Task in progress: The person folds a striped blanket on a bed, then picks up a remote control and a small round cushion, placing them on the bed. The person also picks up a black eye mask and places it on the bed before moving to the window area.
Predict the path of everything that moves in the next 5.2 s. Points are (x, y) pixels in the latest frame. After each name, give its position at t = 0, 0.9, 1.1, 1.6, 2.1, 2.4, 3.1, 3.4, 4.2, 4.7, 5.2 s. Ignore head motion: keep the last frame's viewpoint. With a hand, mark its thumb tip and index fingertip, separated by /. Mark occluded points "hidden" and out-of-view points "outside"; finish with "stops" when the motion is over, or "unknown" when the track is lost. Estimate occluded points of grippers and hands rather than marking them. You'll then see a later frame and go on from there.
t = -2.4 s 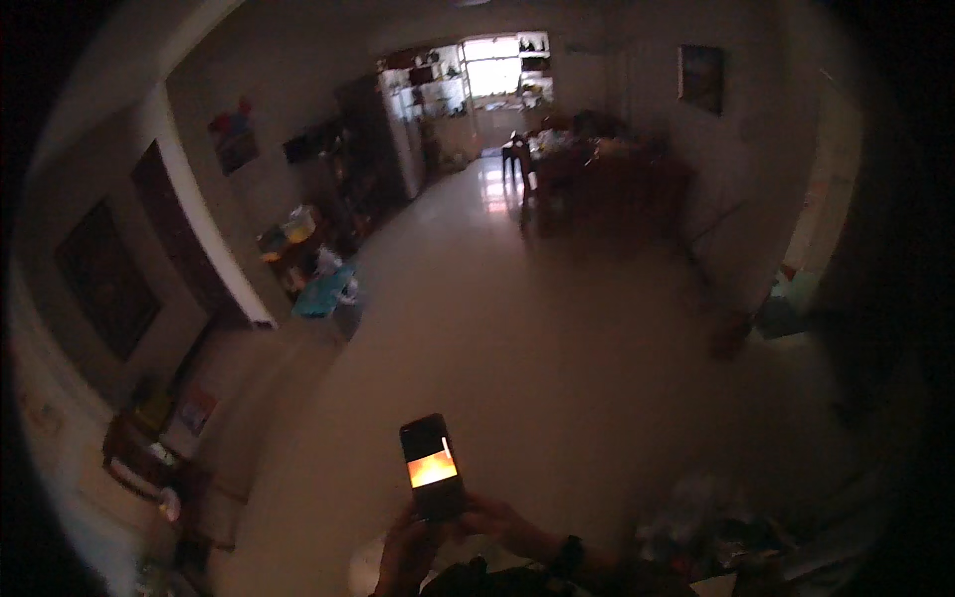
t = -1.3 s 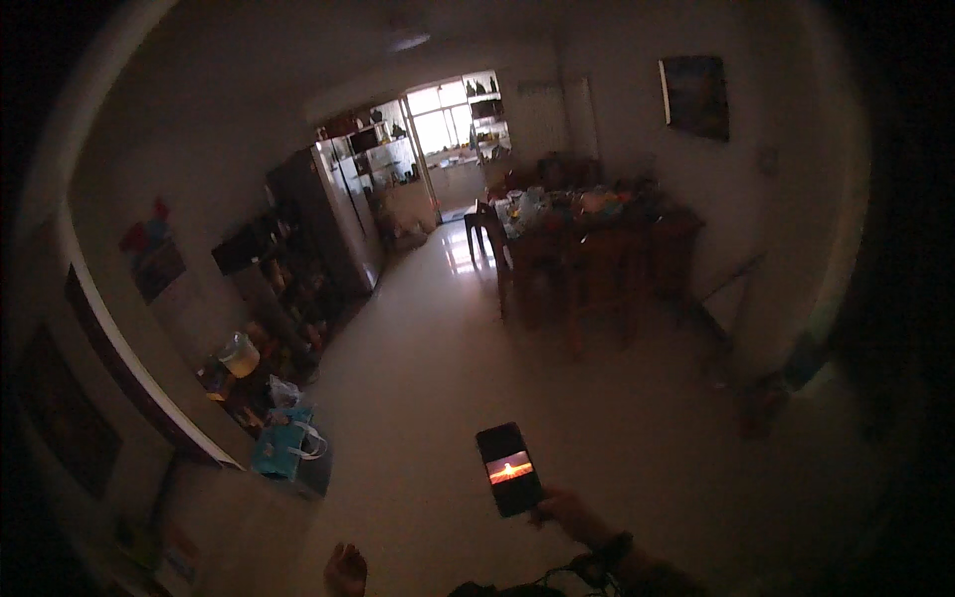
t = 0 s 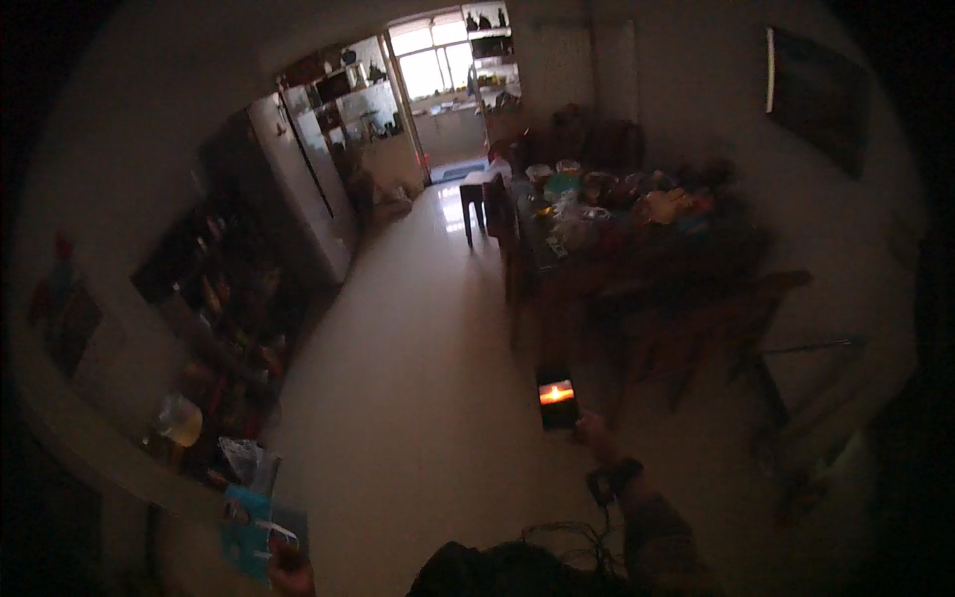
black smartphone with lit screen: (557, 396) (534, 278) (539, 284) (546, 280) (546, 280) (546, 280) hidden hidden hidden hidden hidden
left hand: (267, 548)/(267, 539) (308, 366)/(310, 359) (290, 407)/(293, 398) (324, 358)/(327, 346) (316, 386)/(318, 377) (307, 494)/(306, 493) outside unknown
right hand: (576, 422)/(568, 418) (559, 305)/(559, 308) (556, 320)/(556, 321) (572, 310)/(571, 312) (581, 326)/(579, 333) (518, 357)/(520, 364) (271, 418)/(285, 425) (218, 467)/(227, 472) (119, 566)/(124, 569) (113, 573)/(116, 574) unknown

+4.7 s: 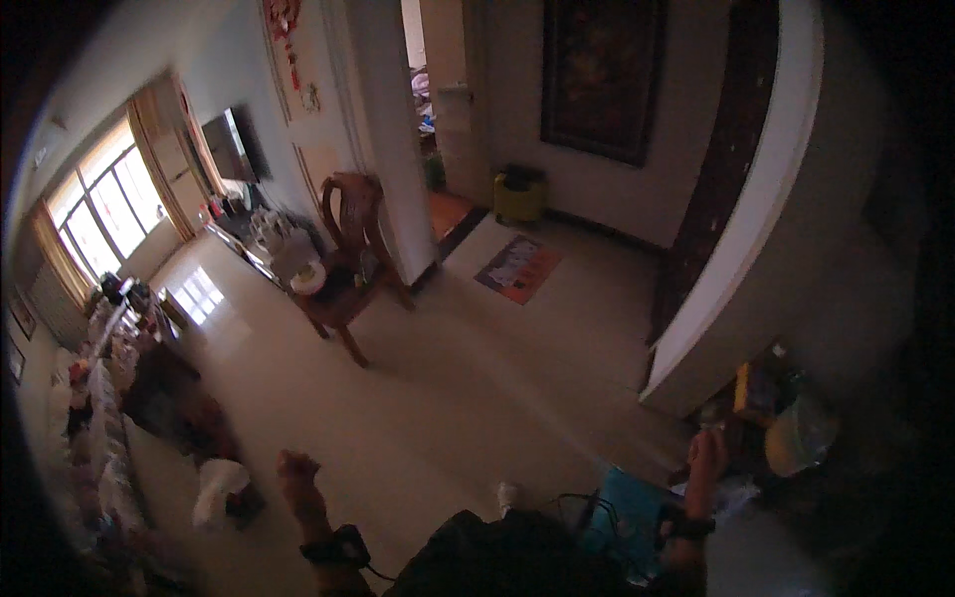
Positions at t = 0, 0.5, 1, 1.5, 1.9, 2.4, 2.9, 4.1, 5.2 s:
dark red translucent door curtain: (719, 187) (719, 187) (719, 187) (719, 187) (719, 187) (755, 150) (788, 174) (728, 107) hidden
left hand: (287, 461)/(298, 457) (291, 321)/(297, 322) (497, 168)/(500, 171) (552, 134)/(552, 135) (625, 127)/(627, 130) (731, 163)/(736, 167) (757, 183)/(761, 187) (743, 133)/(742, 126) (803, 223)/(804, 224)
right hand: (703, 433)/(699, 440) (642, 265)/(635, 270) (683, 242)/(683, 248) (703, 184)/(699, 187) (710, 148)/(707, 151) (743, 150)/(739, 150) (783, 180)/(781, 180) (821, 218)/(819, 218) (840, 264)/(838, 265)

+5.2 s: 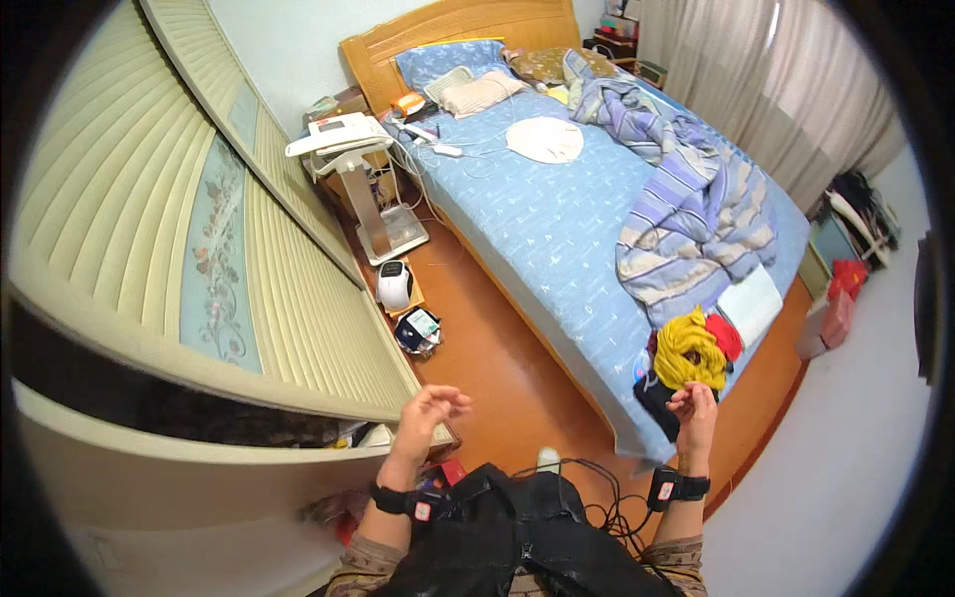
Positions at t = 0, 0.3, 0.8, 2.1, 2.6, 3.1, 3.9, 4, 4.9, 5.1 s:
purple striped blanket: (689, 194) (689, 194) (689, 194) (689, 194) (689, 194) (689, 194) (673, 162) (674, 160) (637, 154) (627, 133)
white wired remote control: (446, 149) (446, 149) (446, 149) (443, 161) (452, 164) (455, 167) (450, 150) stops
left hand: (448, 402)/(455, 392) (385, 319)/(385, 313) (426, 210)/(427, 207) (430, 162)/(433, 166) (438, 163)/(439, 167) (438, 159)/(442, 164) (457, 176)/(460, 178) (458, 181)/(461, 183) (561, 154)/(568, 152) (563, 132)/(567, 133)
right hand: (700, 384)/(688, 385) (672, 341)/(666, 343) (693, 329)/(690, 328) (555, 155)/(550, 158) (515, 137)/(511, 140) (518, 153)/(513, 156) (641, 239)/(658, 253) (641, 235)/(659, 249) (647, 332)/(649, 326) (607, 245)/(604, 248)

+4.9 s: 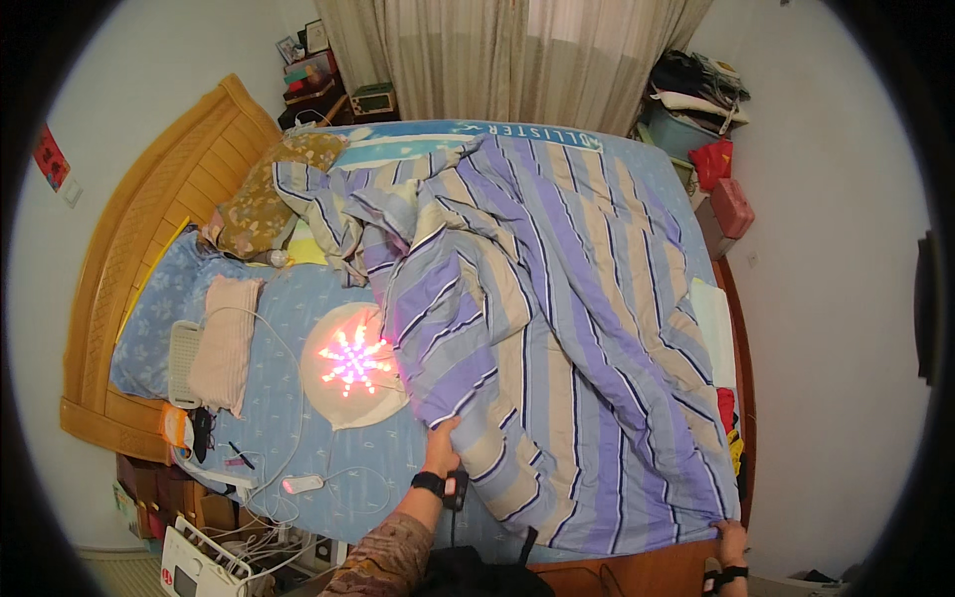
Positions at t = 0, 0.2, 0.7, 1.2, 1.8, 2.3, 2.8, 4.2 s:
purple striped blanket: (545, 328) (528, 329) (468, 330) (458, 365) (328, 428) (401, 412) (504, 399) outside
left hand: (464, 434)/(460, 412) (475, 450)/(470, 432) (459, 487)/(479, 469) (344, 409)/(364, 400) (82, 525)/(80, 513) (62, 473)/(61, 462) (41, 385)/(41, 372) unknown
right hand: (718, 537)/(715, 529) (647, 526)/(642, 526) (610, 480)/(584, 458) outside/(625, 573) (554, 544)/(528, 533) (588, 550)/(562, 542) (620, 544)/(612, 537) unknown

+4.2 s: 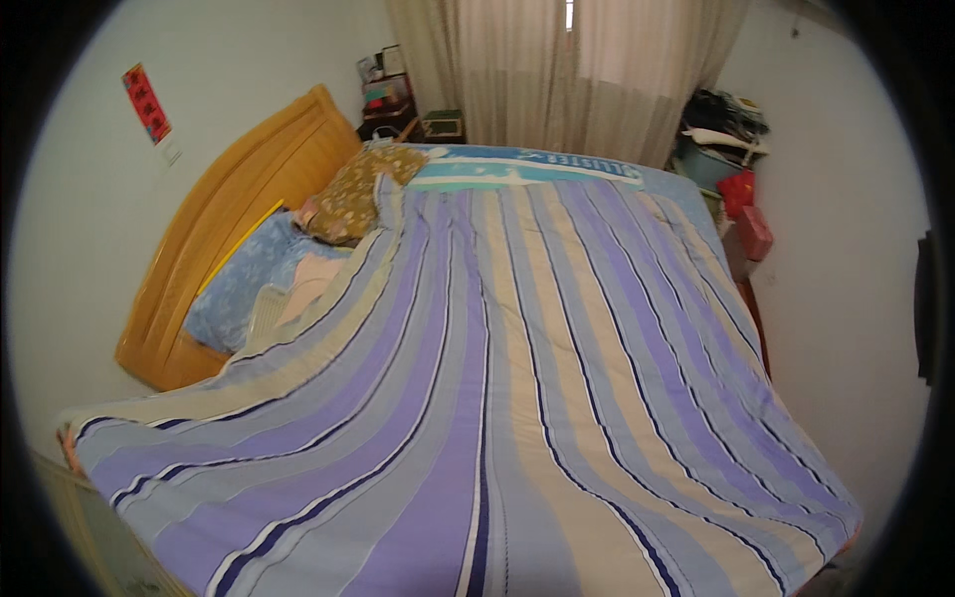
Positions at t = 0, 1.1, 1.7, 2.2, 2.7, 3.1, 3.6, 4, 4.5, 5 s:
purple striped blanket: (500, 366) (466, 317) (446, 320) (479, 336) (559, 347) (597, 359) (603, 349) (609, 348) (599, 345) (644, 348)
left hand: (90, 416)/(90, 404) (331, 357)/(327, 350) (293, 402)/(295, 414) (248, 410)/(244, 417) (299, 384)/(296, 381) (486, 411)/(483, 404) (679, 465)/(673, 465) (687, 460)/(674, 461) (721, 469)/(707, 469) (817, 440)/(798, 425)
right hand: (864, 520)/(856, 511) (735, 356)/(735, 351) (561, 427)/(561, 423) (586, 452)/(593, 450) (691, 504)/(699, 505) (743, 481)/(739, 498) (745, 474)/(726, 485) (761, 471)/(757, 472) (766, 428)/(756, 433) (770, 416)/(754, 426)

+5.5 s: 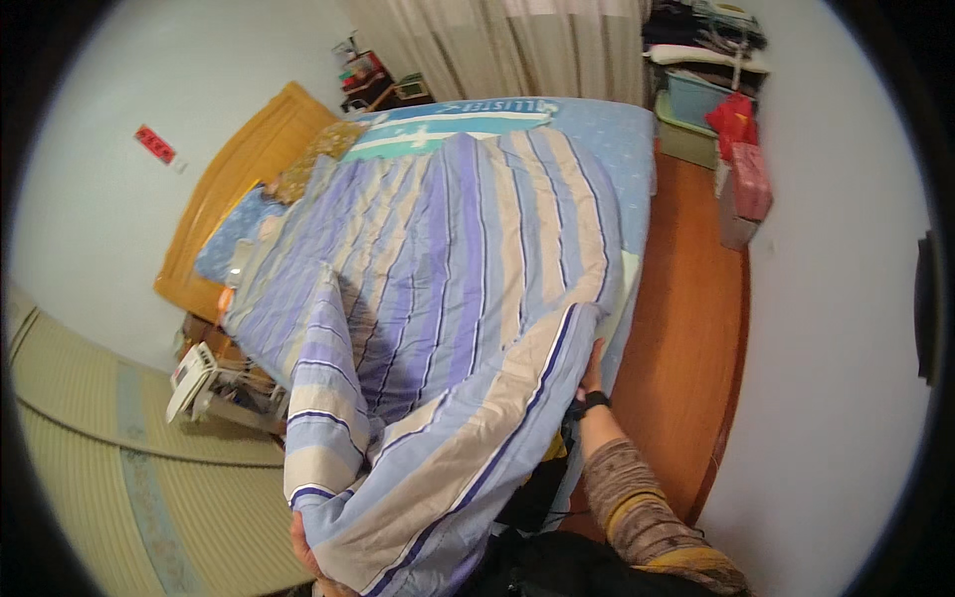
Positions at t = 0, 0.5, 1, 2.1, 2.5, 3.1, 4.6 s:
purple striped blanket: (433, 313) (428, 300) (434, 296) (462, 305) (473, 303) (459, 292) (468, 300)
left hand: (288, 517)/(322, 485) (308, 536)/(335, 508) (428, 453)/(421, 428) (655, 350)/(643, 339) (601, 447)/(596, 451) (636, 474)/(635, 480) (613, 306)/(585, 330)
right hand: (598, 340)/(565, 340) (598, 343)/(568, 360) (638, 384)/(634, 388) (674, 404)/(685, 420) (675, 397)/(696, 393) (648, 233)/(648, 240) (644, 133)/(640, 138)

